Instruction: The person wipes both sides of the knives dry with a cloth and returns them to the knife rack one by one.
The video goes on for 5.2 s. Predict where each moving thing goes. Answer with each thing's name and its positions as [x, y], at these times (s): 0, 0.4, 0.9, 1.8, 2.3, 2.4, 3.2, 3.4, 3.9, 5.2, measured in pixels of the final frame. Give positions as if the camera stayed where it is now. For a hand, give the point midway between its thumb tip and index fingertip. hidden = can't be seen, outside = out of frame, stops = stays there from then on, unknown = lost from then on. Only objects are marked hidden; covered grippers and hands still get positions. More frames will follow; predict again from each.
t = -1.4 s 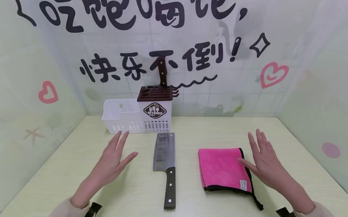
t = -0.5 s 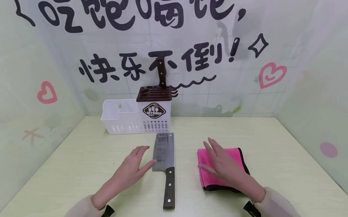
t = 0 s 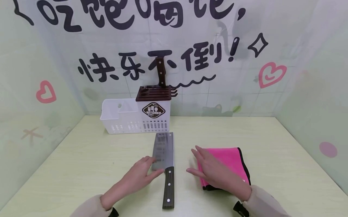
steel cleaver with dark handle: [165, 163] [165, 163] [165, 163] [165, 164] [166, 163] [165, 163] [167, 160] [167, 159] [170, 159] [181, 151]
left hand: [156, 165] [161, 175] [162, 181] [164, 182] [167, 181] [167, 181] [168, 180] [168, 178] [171, 180] [186, 169]
right hand: [185, 160] [177, 166] [171, 172] [167, 174] [167, 175] [167, 174] [165, 170] [165, 170] [170, 166] [179, 163]

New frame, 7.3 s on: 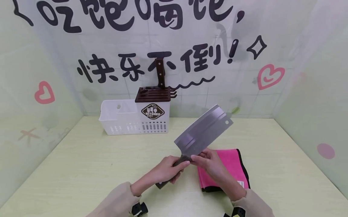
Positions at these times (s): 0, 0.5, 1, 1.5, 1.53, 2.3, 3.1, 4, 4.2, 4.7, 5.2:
steel cleaver with dark handle: [191, 146] [190, 146] [187, 147] [183, 148] [183, 148] [182, 148] [181, 148] [181, 147] [179, 146] [178, 145] [181, 146]
pink cloth with black trim: [222, 170] [222, 170] [222, 170] [222, 170] [222, 170] [221, 169] [221, 164] [223, 160] [226, 155] [229, 141] [225, 138]
left hand: [181, 168] [179, 168] [174, 168] [172, 167] [172, 167] [171, 167] [170, 167] [169, 166] stops
right hand: [185, 152] [183, 153] [189, 162] [202, 175] [203, 176] [212, 171] [210, 166] [212, 162] [216, 155] [228, 140] [217, 137]

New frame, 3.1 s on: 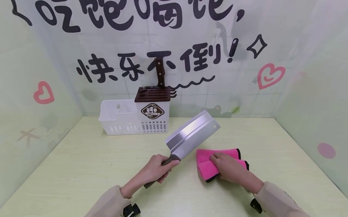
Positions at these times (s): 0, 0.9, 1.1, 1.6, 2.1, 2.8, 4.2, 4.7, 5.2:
pink cloth with black trim: [221, 164] [223, 160] [226, 155] [229, 141] [225, 138] [204, 144] [209, 138] [219, 131] [227, 127]
left hand: [170, 167] [169, 166] [168, 165] [167, 163] [169, 164] [176, 163] [177, 164] [175, 164] [173, 163]
right hand: [210, 166] [212, 162] [216, 155] [228, 140] [217, 136] [189, 147] [190, 146] [200, 135] [208, 128]

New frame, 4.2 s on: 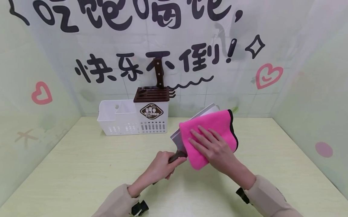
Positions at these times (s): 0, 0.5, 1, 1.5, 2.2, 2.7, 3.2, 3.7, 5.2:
pink cloth with black trim: [208, 137] [218, 131] [226, 127] [229, 127] [221, 131] [213, 135] [205, 140] [206, 140] [227, 129]
right hand: [189, 146] [199, 134] [207, 128] [210, 128] [201, 133] [192, 142] [186, 147] [187, 149] [208, 133]

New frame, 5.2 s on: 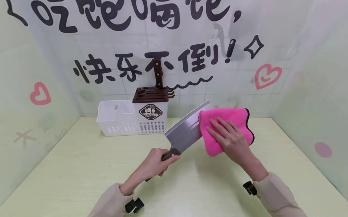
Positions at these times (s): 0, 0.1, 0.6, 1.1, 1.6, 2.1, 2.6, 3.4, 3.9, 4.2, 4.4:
pink cloth with black trim: [226, 130] [227, 130] [231, 128] [231, 128] [221, 131] [214, 132] [207, 135] [199, 137] [199, 136] [200, 134] [202, 132]
right hand: [207, 133] [208, 132] [212, 128] [211, 129] [201, 134] [193, 139] [188, 142] [181, 145] [180, 145] [181, 142] [182, 140]

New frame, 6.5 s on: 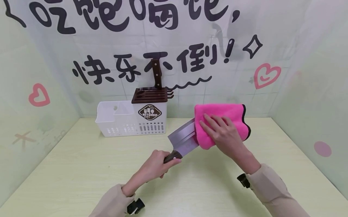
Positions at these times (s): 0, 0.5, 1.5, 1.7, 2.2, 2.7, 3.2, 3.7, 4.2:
pink cloth with black trim: [222, 125] [213, 129] [199, 134] [197, 135] [197, 136] [202, 132] [212, 127] [219, 125] [222, 123]
right hand: [200, 127] [192, 133] [180, 141] [178, 143] [178, 144] [184, 140] [192, 132] [199, 127] [201, 125]

